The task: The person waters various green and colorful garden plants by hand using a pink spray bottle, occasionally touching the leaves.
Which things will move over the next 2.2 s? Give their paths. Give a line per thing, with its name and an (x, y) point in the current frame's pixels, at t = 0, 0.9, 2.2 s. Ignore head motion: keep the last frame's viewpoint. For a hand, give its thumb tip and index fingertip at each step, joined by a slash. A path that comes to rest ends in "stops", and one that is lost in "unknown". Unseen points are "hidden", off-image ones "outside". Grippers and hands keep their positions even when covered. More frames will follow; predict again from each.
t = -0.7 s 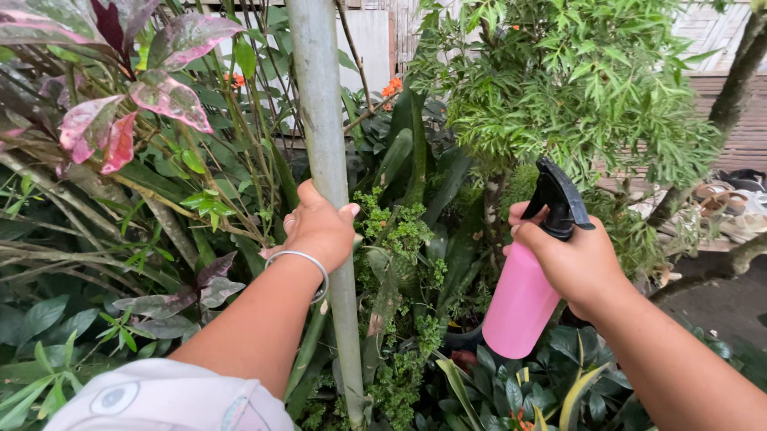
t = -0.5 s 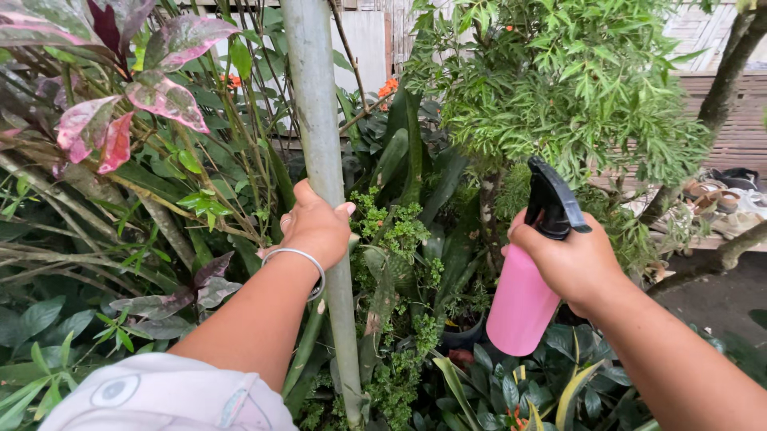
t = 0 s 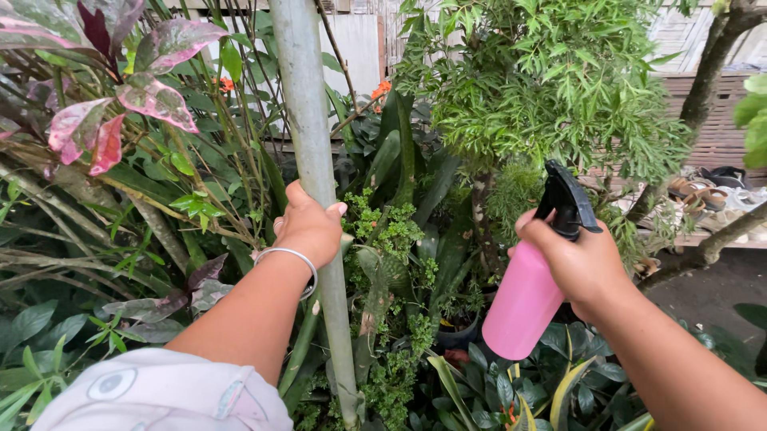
pink spray bottle: (532, 284) (552, 300) (512, 217)
right hand: (523, 223)/(523, 220) (553, 217)/(546, 224) (512, 129)/(509, 158)

